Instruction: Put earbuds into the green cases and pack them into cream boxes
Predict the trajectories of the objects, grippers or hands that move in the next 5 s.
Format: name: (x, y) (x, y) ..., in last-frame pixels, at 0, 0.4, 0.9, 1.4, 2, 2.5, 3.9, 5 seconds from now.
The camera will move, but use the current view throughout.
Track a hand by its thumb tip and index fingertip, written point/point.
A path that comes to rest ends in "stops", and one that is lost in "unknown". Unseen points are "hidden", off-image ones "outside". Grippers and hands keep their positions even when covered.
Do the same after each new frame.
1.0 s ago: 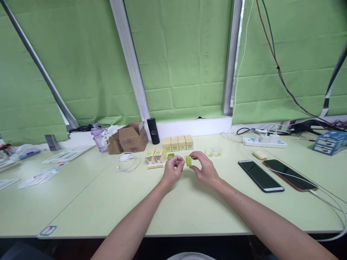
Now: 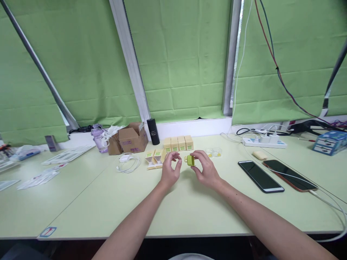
left hand: (180, 160)/(179, 156) (187, 166)/(186, 156) (187, 166)/(186, 156) (186, 166)/(186, 157) (186, 166)/(186, 156) (186, 165)/(186, 156) (185, 162)/(184, 159) (187, 165)/(188, 155)
right hand: (194, 166)/(190, 156) (193, 166)/(188, 156) (193, 166)/(187, 162) (193, 166)/(186, 163) (193, 165)/(186, 162) (193, 164)/(186, 162) (192, 164)/(188, 158) (191, 159)/(190, 159)

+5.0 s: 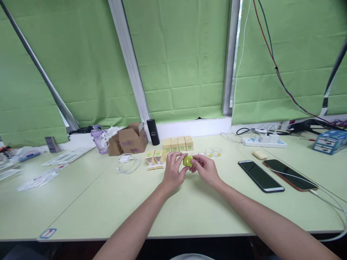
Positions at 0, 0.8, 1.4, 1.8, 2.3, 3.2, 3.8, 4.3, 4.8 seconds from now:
green case: (188, 161) (185, 159) (179, 156) (179, 157) (179, 157) (179, 157) (180, 158) (180, 158) (183, 159)
white earbud piece: hidden hidden (202, 155) (199, 155) (199, 151) (191, 160) (193, 161) (193, 157) (192, 158)
left hand: (187, 165)/(188, 155) (186, 165)/(184, 155) (182, 161)/(176, 152) (182, 162)/(176, 153) (182, 162)/(176, 153) (182, 163)/(177, 154) (183, 164)/(178, 154) (182, 164)/(179, 154) (184, 165)/(182, 155)
right hand: (191, 159)/(190, 160) (197, 156)/(193, 158) (205, 157)/(201, 152) (202, 159)/(198, 153) (200, 152)/(199, 150) (193, 161)/(192, 158) (191, 165)/(193, 158) (194, 158)/(193, 156) (191, 159)/(191, 158)

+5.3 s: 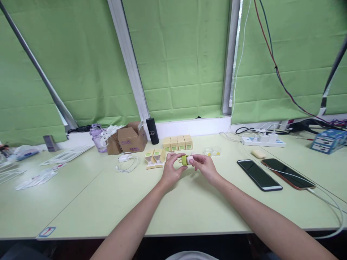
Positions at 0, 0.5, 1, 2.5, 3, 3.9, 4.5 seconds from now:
left hand: (185, 167)/(185, 155) (186, 167)/(186, 156) (187, 167)/(187, 156) (189, 162)/(188, 152) (185, 158)/(183, 149) (190, 158)/(190, 151) (189, 159)/(190, 153)

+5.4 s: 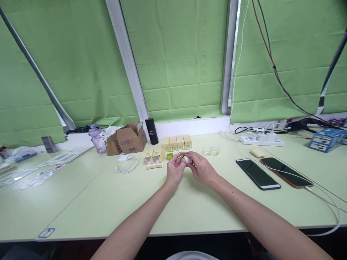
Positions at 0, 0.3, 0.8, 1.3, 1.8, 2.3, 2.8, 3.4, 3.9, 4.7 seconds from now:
right hand: (188, 163)/(184, 157) (188, 163)/(183, 158) (191, 165)/(183, 157) (190, 165)/(183, 159) (191, 165)/(184, 160) (191, 164)/(184, 160) (190, 167)/(185, 155) (190, 161)/(190, 152) (191, 155)/(191, 153) (194, 153)/(192, 159)

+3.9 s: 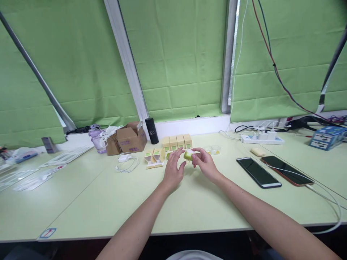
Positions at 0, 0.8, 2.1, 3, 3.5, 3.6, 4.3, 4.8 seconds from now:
green case: (188, 156) (188, 159) (177, 152) stops
white earbud piece: (190, 152) hidden (182, 152) (180, 151) stops
clear plastic cover with yellow sticker: (208, 150) (208, 150) (208, 151) (198, 154) (185, 171) (185, 171) (188, 158) (194, 155)
left hand: (184, 162)/(186, 151) (189, 164)/(188, 154) (176, 152)/(179, 156) (174, 152)/(177, 156) stops
right hand: (192, 154)/(192, 152) (194, 152)/(193, 159) (213, 150)/(210, 144) (199, 155)/(200, 153) (188, 175)/(188, 166) (189, 175)/(188, 166) (189, 158)/(189, 154) (198, 148)/(193, 156)

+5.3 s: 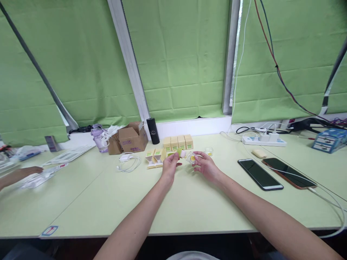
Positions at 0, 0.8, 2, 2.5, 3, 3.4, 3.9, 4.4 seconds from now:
green case: (179, 153) (184, 155) (187, 158) (187, 158) (188, 156) (189, 157) (190, 154) (191, 152)
white earbud piece: (183, 154) (188, 157) hidden hidden hidden hidden (193, 157) (194, 154)
left hand: (178, 152)/(181, 156) (184, 155)/(185, 157) (187, 158)/(187, 155) (187, 159)/(186, 154) (188, 160)/(185, 153) (190, 164)/(185, 154) (189, 162)/(184, 151) (189, 161)/(186, 154)
right hand: (194, 156)/(194, 154) (193, 159)/(193, 154) (188, 165)/(190, 155) (187, 166)/(190, 154) (189, 162)/(191, 153) (190, 160)/(191, 155) (196, 155)/(193, 150) (199, 152)/(197, 149)

